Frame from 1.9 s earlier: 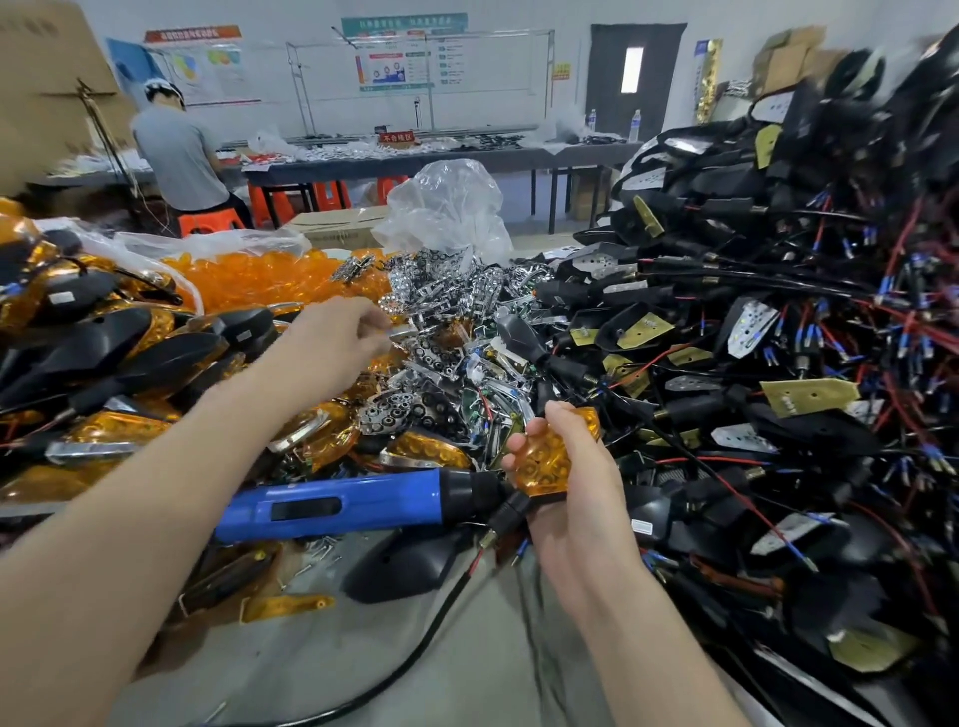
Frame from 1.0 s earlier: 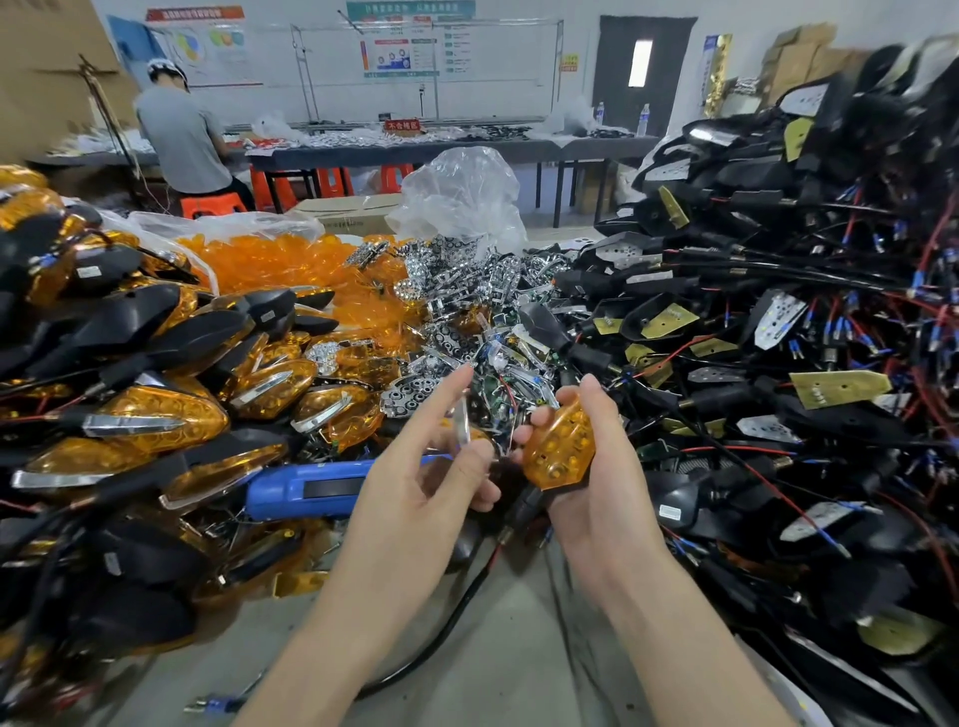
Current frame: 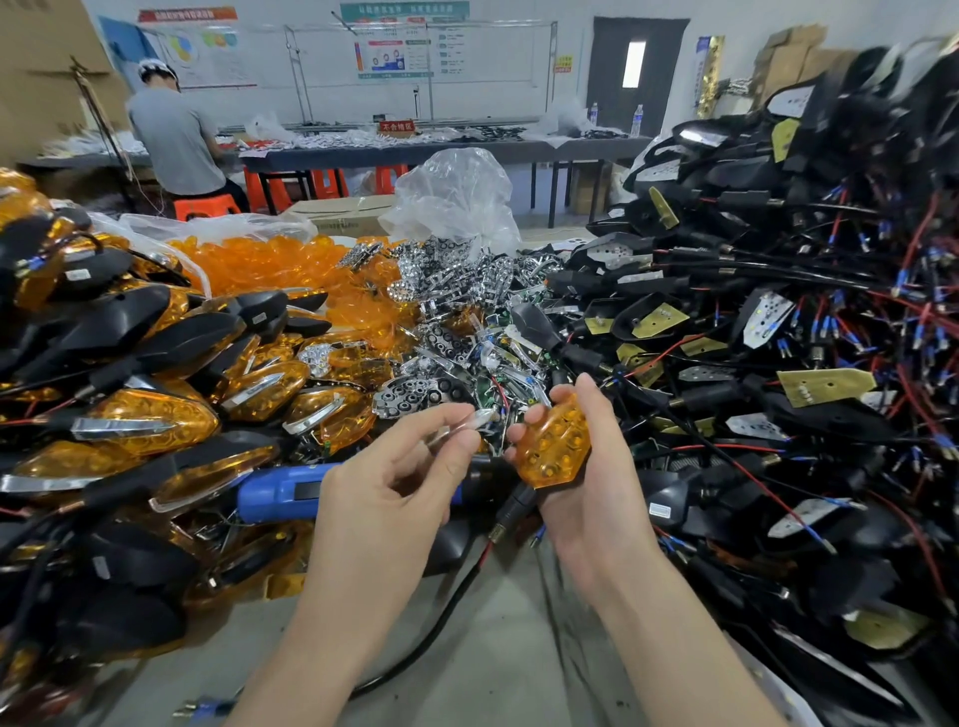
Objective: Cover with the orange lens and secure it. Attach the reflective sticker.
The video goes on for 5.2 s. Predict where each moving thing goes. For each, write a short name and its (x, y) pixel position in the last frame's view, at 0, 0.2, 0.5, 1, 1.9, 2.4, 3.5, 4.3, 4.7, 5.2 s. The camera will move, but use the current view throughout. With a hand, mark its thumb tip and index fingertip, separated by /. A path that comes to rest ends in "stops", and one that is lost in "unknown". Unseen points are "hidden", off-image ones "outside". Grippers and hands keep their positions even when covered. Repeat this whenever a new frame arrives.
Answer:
black turn signal with orange lens and cable: (551, 447) (550, 445) (538, 439) (522, 445) (526, 450) (558, 446) (583, 460) (583, 451) (547, 422) (571, 454)
chrome trim strip: (458, 429) (479, 424) (493, 425) (496, 421) (508, 428) (531, 450) (561, 461) (564, 451) hidden hidden
left hand: (471, 440)/(477, 415) (476, 442)/(483, 416) (489, 447)/(500, 424) (494, 444)/(502, 416) (504, 458)/(515, 437) (512, 470)/(525, 457) (562, 528)/(556, 484) (564, 527)/(559, 463) (535, 482)/(547, 461) (354, 516)/(365, 521)
right hand: (572, 373)/(546, 396) (573, 375)/(541, 394) (570, 380)/(526, 397) (543, 392)/(498, 396) (525, 381)/(500, 400) (577, 368)/(546, 392) (595, 378)/(576, 406) (605, 374)/(576, 401) (549, 369)/(529, 367) (575, 380)/(555, 393)

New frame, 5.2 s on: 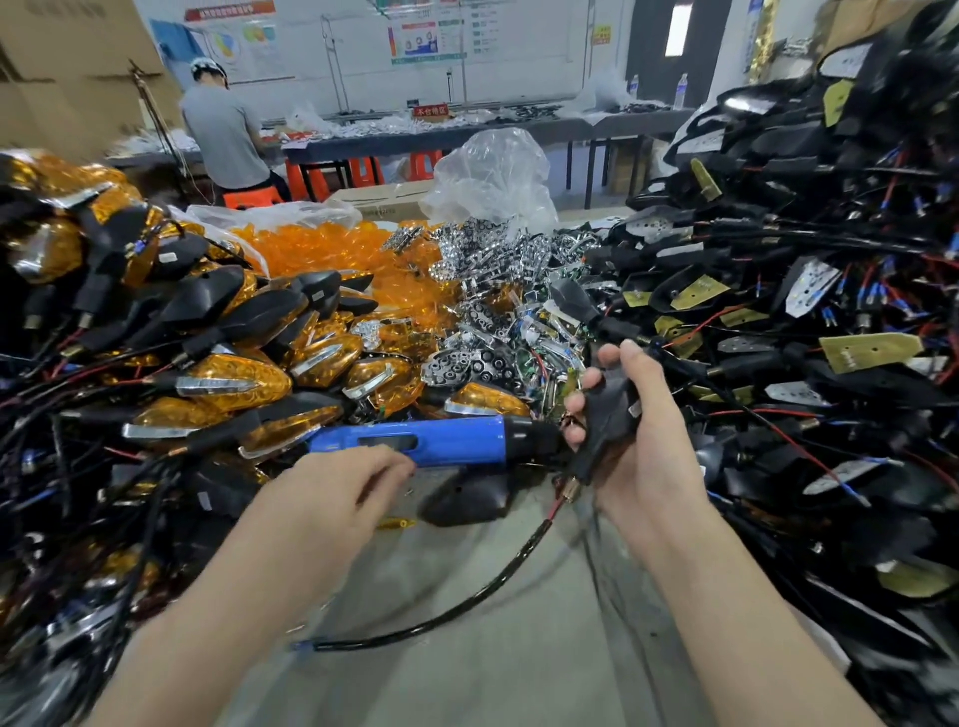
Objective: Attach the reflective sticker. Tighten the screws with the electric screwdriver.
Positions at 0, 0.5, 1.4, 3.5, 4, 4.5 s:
black turn signal with orange lens and cable: (608, 412) (591, 411) (583, 413) (594, 410) (585, 413) (586, 417)
blue electric screwdriver: (435, 442) (435, 442) (435, 442) (354, 338) (354, 346) (355, 354)
left hand: (412, 462)/(419, 470) (376, 487)/(407, 468) (575, 388)/(571, 394) (331, 290)/(346, 312) unknown
right hand: (613, 344)/(594, 356) (617, 350)/(563, 369) (597, 356)/(555, 372) (600, 344)/(574, 368) (597, 345)/(561, 369) (590, 349)/(558, 370)

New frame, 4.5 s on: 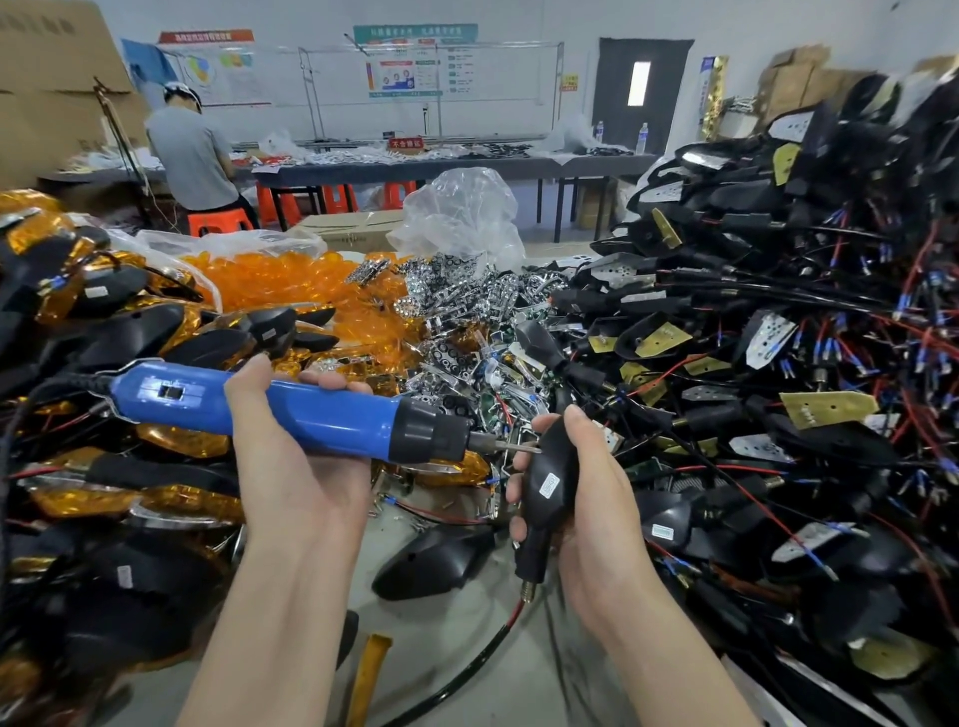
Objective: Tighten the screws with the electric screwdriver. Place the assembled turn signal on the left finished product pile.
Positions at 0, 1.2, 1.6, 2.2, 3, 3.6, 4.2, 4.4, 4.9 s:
black turn signal with orange lens and cable: (550, 480) (533, 491) (529, 491) (523, 489) (566, 452) (421, 357) outside (27, 226) (100, 301)
blue electric screwdriver: (297, 412) (281, 388) (285, 397) (310, 421) (398, 432) (403, 469) stops
black and amber turn signal with chrome trim: hidden hidden hidden hidden (242, 702) (242, 702) (242, 702) (242, 702) (287, 699)
left hand: (266, 359)/(293, 370) (333, 352)/(323, 362) (341, 362)/(329, 372) (332, 375)/(317, 383) (414, 430)/(401, 412) (303, 397)/(314, 482) outside outside (352, 703)/(359, 618)
right hand: (555, 405)/(521, 429) (536, 416)/(527, 456) (543, 421)/(527, 458) (544, 427)/(524, 449) (592, 424)/(560, 398) (452, 332)/(401, 335) (386, 283)/(365, 241) (453, 342)/(434, 310) (507, 455)/(483, 427)

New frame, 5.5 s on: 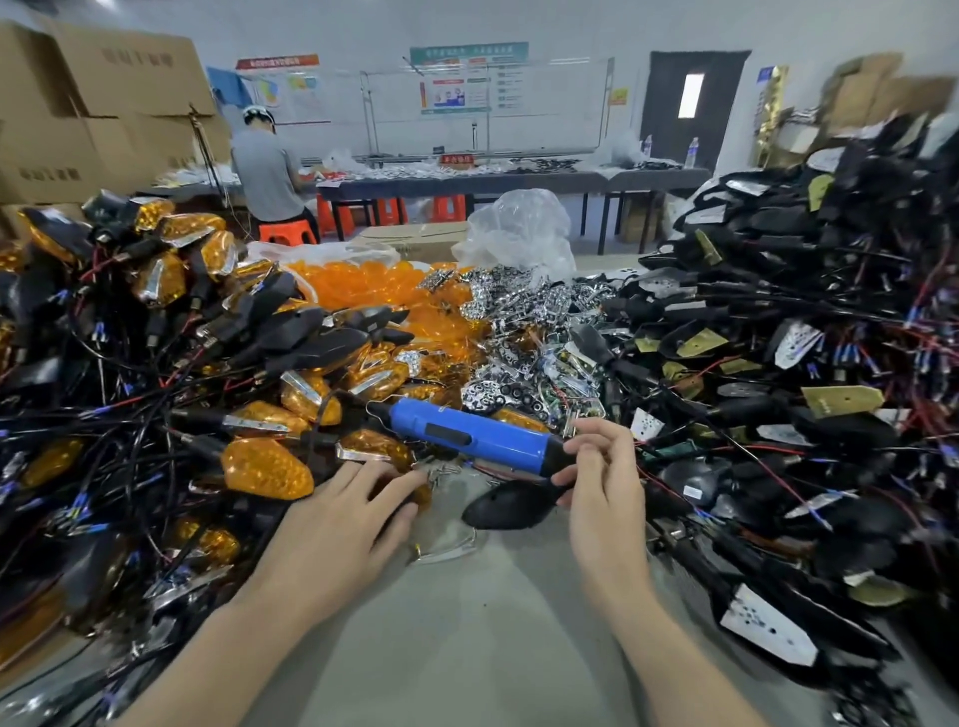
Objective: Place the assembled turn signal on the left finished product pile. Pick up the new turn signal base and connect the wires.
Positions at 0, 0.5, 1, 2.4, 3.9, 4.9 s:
chrome multi-hole reflector insert: hidden hidden hidden (520, 377) (481, 330) (574, 472)
black turn signal base with LED board and wires: hidden hidden hidden hidden (675, 292) (632, 421)
left hand: (407, 504)/(415, 474) (392, 461)/(411, 463) (392, 391)/(399, 400) (521, 389)/(514, 390) (507, 319)/(525, 295) (601, 486)/(597, 448)
right hand: (587, 451)/(568, 426) (599, 425)/(582, 400) (617, 375)/(605, 357) (619, 359)/(611, 342) (705, 249)/(655, 256) (639, 402)/(627, 381)

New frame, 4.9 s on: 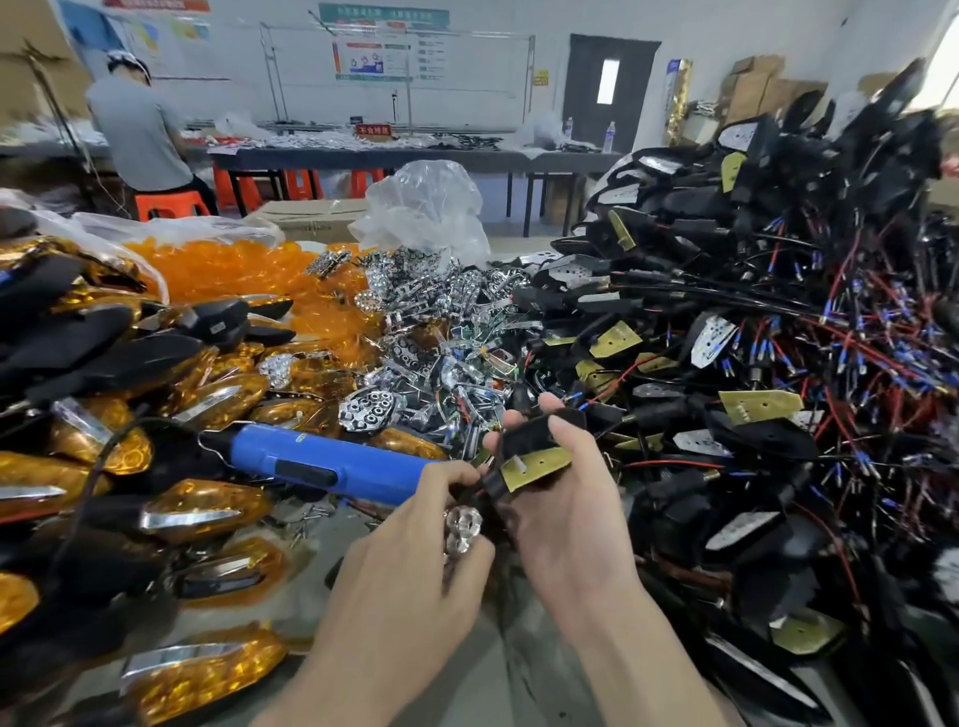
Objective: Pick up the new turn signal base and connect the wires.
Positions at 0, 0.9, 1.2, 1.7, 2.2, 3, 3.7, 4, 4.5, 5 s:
chrome multi-hole reflector insert: (462, 529) (450, 538) (446, 542) (446, 545) (422, 522) (442, 538) (451, 554) (443, 552) (445, 556) (458, 548)
black turn signal base with LED board and wires: (535, 451) (504, 451) (502, 454) (495, 456) (499, 458) (537, 451) (568, 449) (570, 447) (571, 451) (547, 461)
left hand: (495, 546)/(491, 492) (492, 506)/(478, 454) (498, 518)/(489, 466) (477, 509)/(481, 468) (459, 478)/(473, 476) (491, 526)/(477, 471) (478, 547)/(490, 488) (478, 542)/(484, 478) (483, 535)/(484, 486) (478, 566)/(480, 487)
right hand: (543, 426)/(532, 396) (495, 525)/(482, 407) (493, 524)/(479, 407) (488, 502)/(469, 420) (487, 508)/(483, 424) (523, 422)/(521, 411) (564, 412)/(544, 416) (567, 412)/(548, 417) (569, 414)/(547, 420) (544, 423)/(524, 434)

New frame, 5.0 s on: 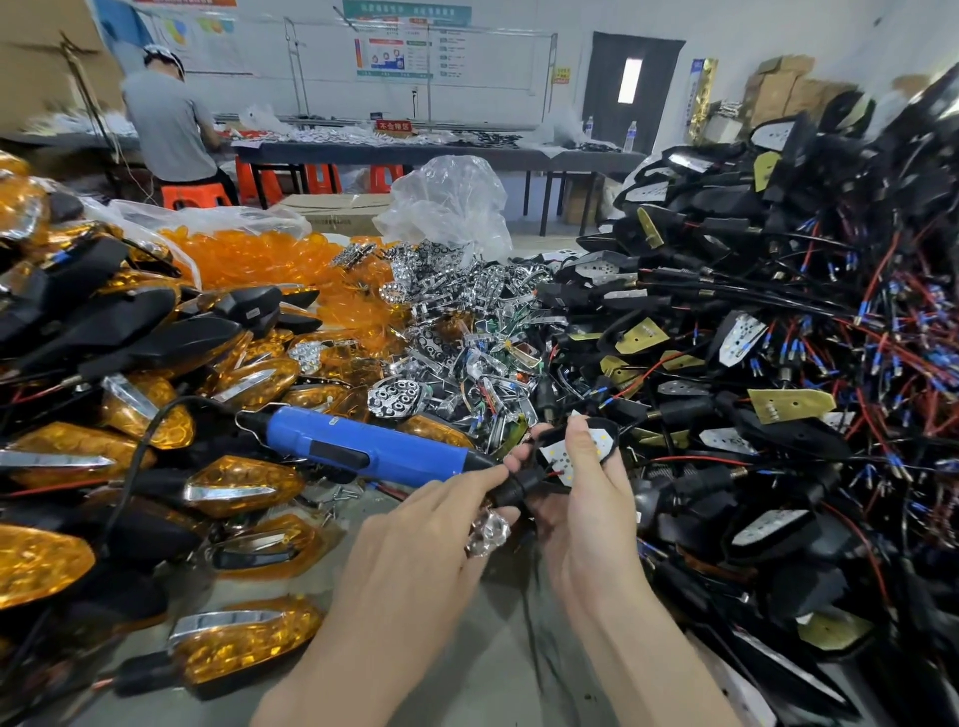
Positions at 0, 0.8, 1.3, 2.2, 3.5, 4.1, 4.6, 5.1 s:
chrome multi-hole reflector insert: (487, 532) (387, 414) (446, 420) (525, 447) (581, 447) (612, 433) (638, 434) (639, 435)
black turn signal base with LED board and wires: (575, 451) (567, 447) (575, 441) (565, 432) (577, 452) (608, 439) (635, 438) (636, 440)
left hand: (505, 551)/(510, 473) (426, 384)/(419, 456) (475, 431)/(495, 402) (565, 482)/(543, 405) (520, 481)/(515, 415) (516, 506)/(517, 488) (479, 518)/(486, 491) (494, 511)/(504, 458)
right hand: (573, 414)/(552, 424) (559, 408)/(548, 421) (566, 400)/(557, 398) (543, 410)/(540, 396) (585, 403)/(589, 390) (622, 391)/(632, 382) (651, 391)/(657, 385) (659, 391)/(648, 376)

